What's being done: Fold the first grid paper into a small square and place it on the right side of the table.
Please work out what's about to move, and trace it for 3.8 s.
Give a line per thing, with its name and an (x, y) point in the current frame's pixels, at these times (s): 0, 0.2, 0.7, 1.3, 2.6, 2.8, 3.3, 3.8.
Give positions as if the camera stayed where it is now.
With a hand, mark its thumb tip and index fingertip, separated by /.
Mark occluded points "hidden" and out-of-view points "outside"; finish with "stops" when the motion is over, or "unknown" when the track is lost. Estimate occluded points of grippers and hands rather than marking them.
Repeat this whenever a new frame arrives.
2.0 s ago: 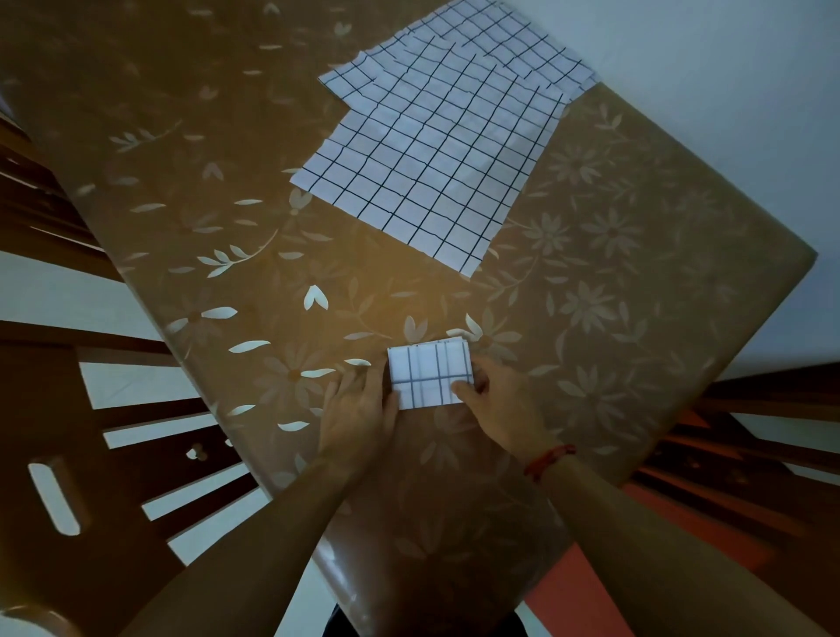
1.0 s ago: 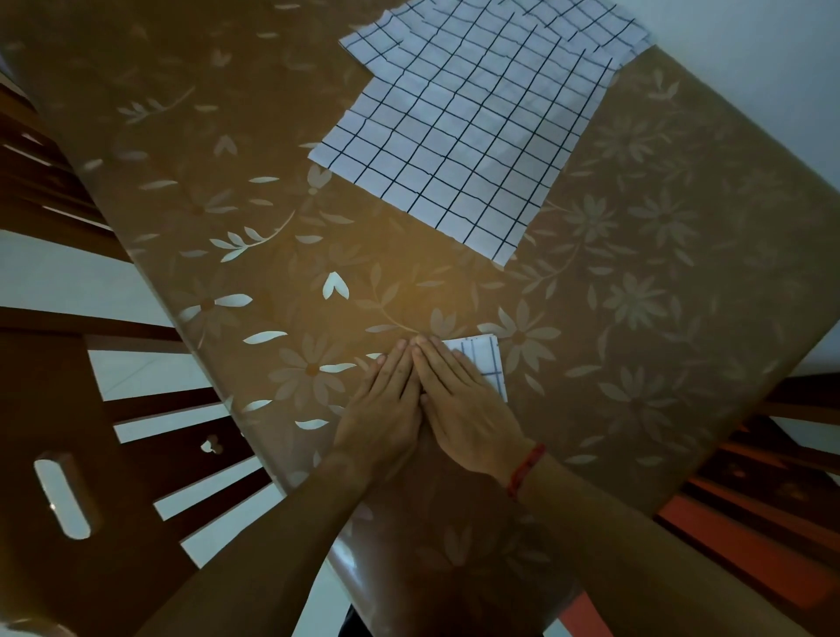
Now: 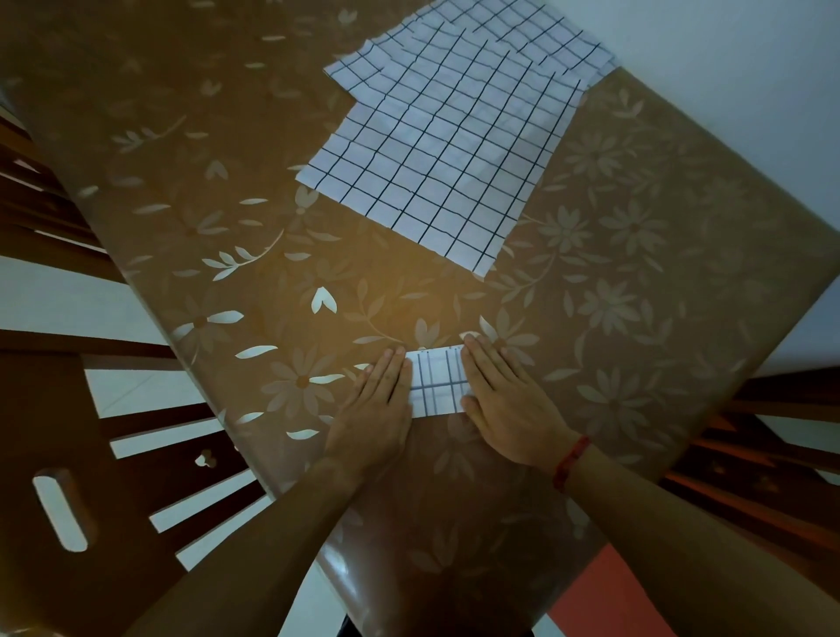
small folded grid paper: (442, 381) (440, 381) (441, 389) (440, 384) (611, 419) (611, 419) (595, 396) (595, 386)
left hand: (406, 400)/(400, 368) (408, 398)/(402, 363) (415, 378)/(416, 348) (411, 367)/(406, 360) (574, 378)/(585, 371) (572, 374)/(579, 368) (567, 355)/(572, 350) (566, 347)/(577, 342)
right hand: (465, 393)/(470, 348) (463, 396)/(470, 345) (466, 389)/(458, 348) (476, 381)/(482, 386) (654, 447)/(656, 447) (649, 445)/(661, 455) (626, 420)/(634, 429) (624, 409)/(636, 417)

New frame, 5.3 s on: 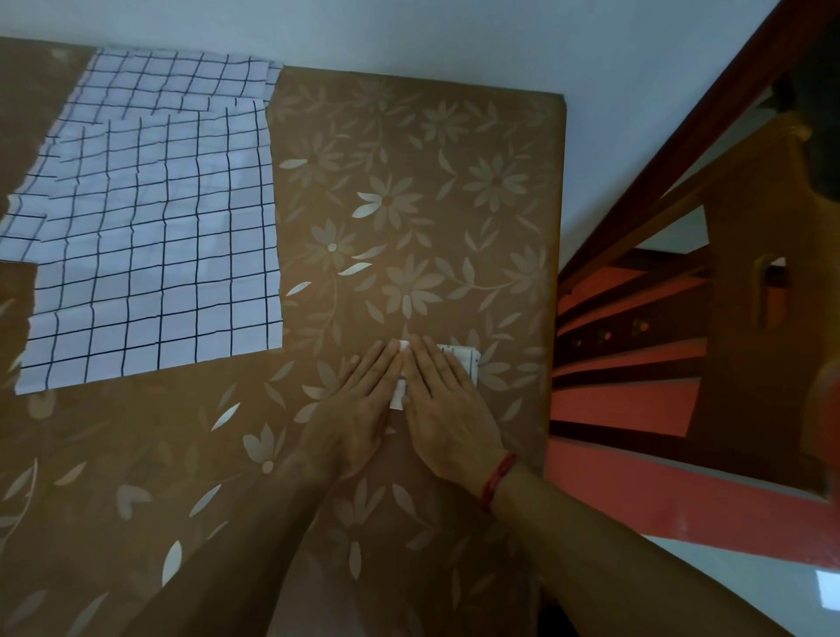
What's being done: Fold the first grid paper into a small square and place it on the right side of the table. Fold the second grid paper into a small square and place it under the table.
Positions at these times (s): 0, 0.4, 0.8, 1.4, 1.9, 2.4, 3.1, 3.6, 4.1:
left hand: (394, 403)/(396, 353) (390, 414)/(396, 354) (391, 382)/(396, 339) (364, 360)/(392, 365) (363, 364)/(390, 367) (364, 366)/(388, 369) (300, 422)/(291, 387) (79, 620)/(16, 559) outside
right hand: (415, 392)/(416, 349) (473, 398)/(472, 358) (473, 396)/(466, 354) (485, 364)/(460, 375) (484, 368)/(465, 376) (486, 364)/(462, 369) (406, 380)/(416, 330) (251, 478)/(233, 407) outside/(32, 524)

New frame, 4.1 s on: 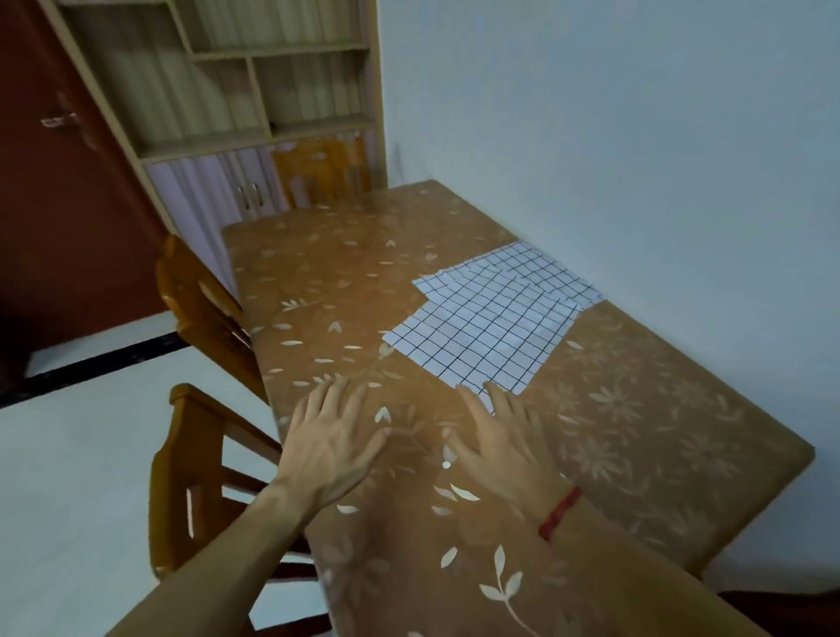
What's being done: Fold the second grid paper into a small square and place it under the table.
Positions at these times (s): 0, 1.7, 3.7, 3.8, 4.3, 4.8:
left hand: (386, 425)/(364, 386) outside (312, 268)/(338, 249) (320, 271)/(347, 253) (364, 291)/(387, 279) (396, 334)/(417, 328)
right hand: (451, 427)/(460, 386) (2, 400)/(35, 353) (331, 294)/(365, 295) (340, 299)/(375, 302) (377, 314)/(408, 316) (413, 345)/(443, 343)

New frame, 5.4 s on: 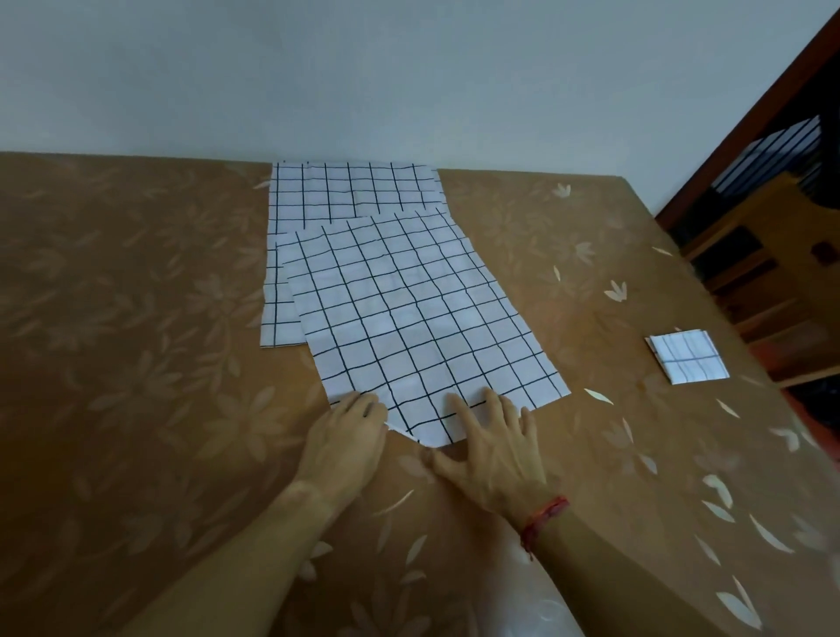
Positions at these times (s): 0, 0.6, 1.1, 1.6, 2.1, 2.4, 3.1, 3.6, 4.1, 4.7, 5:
white grid paper sheet: (409, 322) (348, 375) (322, 452) (316, 521) (314, 509) (318, 486) (323, 466) (318, 466) stops
left hand: (378, 436)/(379, 431) (231, 508)/(235, 506) outside outside (93, 578)/(97, 600) (147, 495)/(141, 471) (269, 598)/(292, 545) (284, 627)/(293, 563) outside/(258, 568) outside/(156, 583) outside/(164, 579)
right hand: (427, 449)/(451, 399) (483, 485)/(480, 487) (472, 589)/(471, 567) (468, 617)/outside (460, 602)/(471, 601) (450, 532)/(457, 532) (436, 466)/(450, 438) (321, 608)/(331, 542) outside/(329, 572) (400, 616)/(446, 537) (405, 608)/(447, 534)

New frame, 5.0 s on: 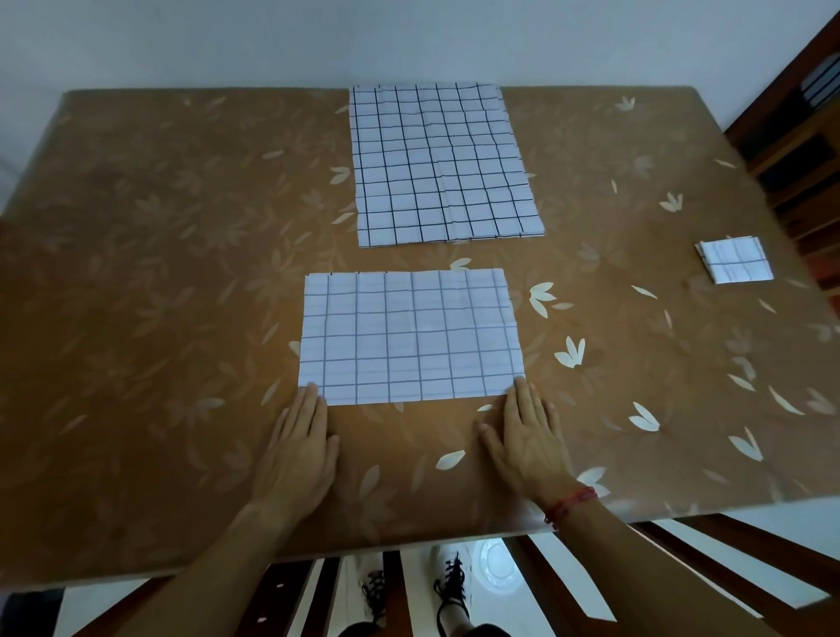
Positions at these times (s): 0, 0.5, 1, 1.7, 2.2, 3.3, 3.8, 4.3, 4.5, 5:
white grid paper sheet: (409, 335) (408, 336) (412, 334) (413, 335) (443, 338) (429, 404) (420, 410) (416, 363) (414, 358) (414, 357)
left hand: (335, 431)/(321, 393) (428, 369)/(420, 328) (427, 371)/(422, 330) (428, 372)/(423, 329) (452, 406)/(441, 344) (381, 461)/(399, 409) (339, 470)/(354, 434) (346, 398)/(343, 413) (355, 400)/(348, 387) (349, 395)/(344, 378)
right hand: (486, 419)/(514, 379) (497, 403)/(514, 381) (519, 329)/(522, 336) (498, 307)/(504, 320) (527, 336)/(532, 350) unknown

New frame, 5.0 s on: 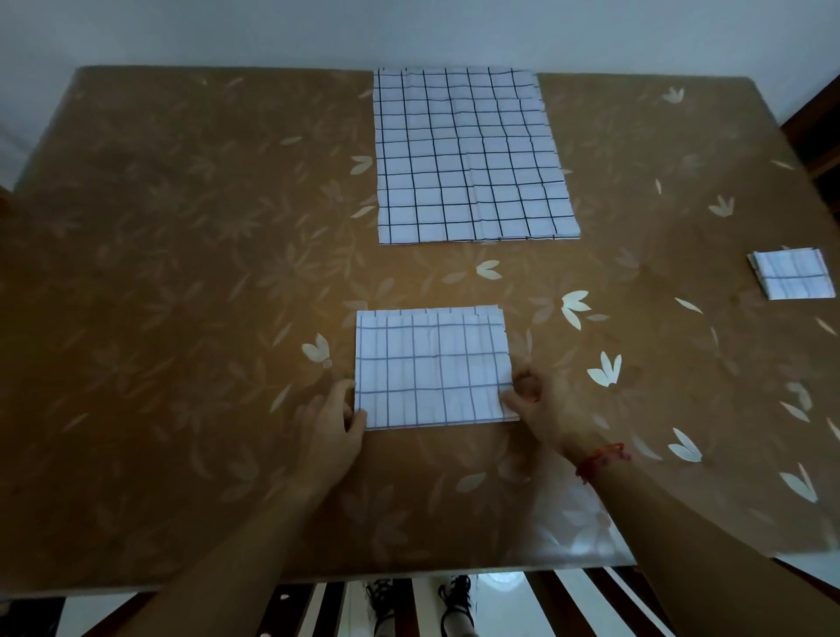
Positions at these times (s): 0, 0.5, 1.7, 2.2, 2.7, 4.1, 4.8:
white grid paper sheet: (434, 368) (432, 366) (431, 368) (433, 368) (432, 364) (456, 355) (447, 406)
left hand: (364, 406)/(358, 387) (359, 402)/(356, 359) (364, 410)/(361, 352) (370, 405)/(361, 346) (402, 392)/(386, 343) (431, 419)/(422, 368) (392, 450)/(410, 400)
right hand: (503, 392)/(509, 383) (483, 375)/(493, 351) (477, 457)/(507, 405) (486, 443)/(514, 400) (486, 378)/(497, 353) (508, 381)/(508, 385) (503, 460)/(504, 429)

